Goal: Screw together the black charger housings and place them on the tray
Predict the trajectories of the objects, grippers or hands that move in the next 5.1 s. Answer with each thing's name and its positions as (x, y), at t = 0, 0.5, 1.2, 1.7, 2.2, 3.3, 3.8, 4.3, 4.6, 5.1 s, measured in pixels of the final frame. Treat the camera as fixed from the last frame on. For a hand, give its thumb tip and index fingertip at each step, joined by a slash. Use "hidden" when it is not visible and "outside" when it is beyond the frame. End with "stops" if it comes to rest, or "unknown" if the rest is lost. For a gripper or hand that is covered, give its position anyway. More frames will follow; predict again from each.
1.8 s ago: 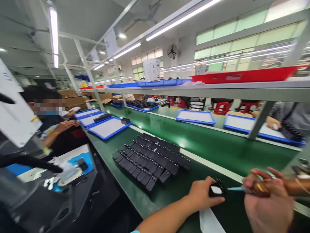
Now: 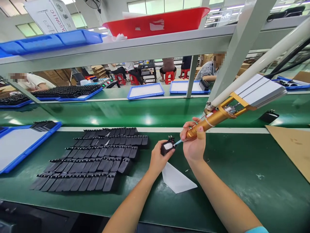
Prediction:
gold dispenser gun with blue tip: (207, 122) (207, 125) (206, 125) (208, 121) (209, 121) hidden hidden (211, 117) stops
black charger housing: (168, 147) (171, 149) (172, 149) (166, 147) (168, 148) hidden hidden (165, 147) (157, 147) (159, 152)
right hand: (199, 126)/(194, 121) (202, 130)/(193, 122) (205, 131)/(192, 123) (207, 126)/(196, 119) (205, 125)/(196, 119) unknown

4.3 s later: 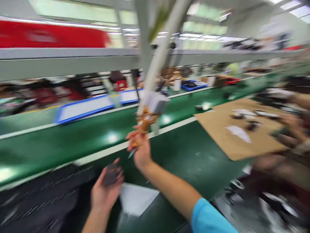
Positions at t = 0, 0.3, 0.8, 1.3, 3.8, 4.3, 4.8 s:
black charger housing: (111, 175) (96, 184) (97, 191) (95, 194) hidden hidden (110, 168)
left hand: (110, 166)/(119, 161) (91, 174)/(105, 164) (84, 188)/(100, 167) (84, 194)/(96, 170) unknown
right hand: (144, 128)/(141, 124) (134, 136)/(132, 131) (132, 139)/(129, 134) (134, 136)/(131, 131) unknown

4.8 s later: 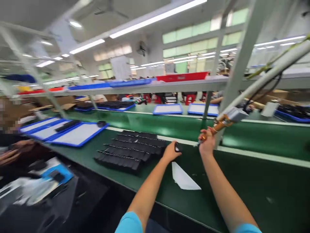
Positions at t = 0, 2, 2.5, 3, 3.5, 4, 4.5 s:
black charger housing: (177, 148) hidden hidden (200, 149) stops
right hand: (208, 127)/(205, 124) (202, 129)/(205, 131) (205, 131)/(207, 130) stops

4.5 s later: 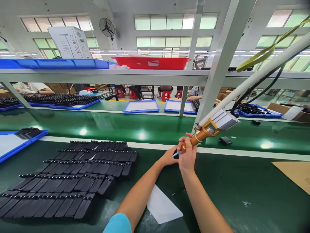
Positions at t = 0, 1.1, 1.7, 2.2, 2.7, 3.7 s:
black charger housing: (176, 154) hidden hidden hidden hidden (169, 144)
left hand: (182, 161)/(183, 151) (173, 149)/(170, 143) (173, 149)/(167, 144) unknown

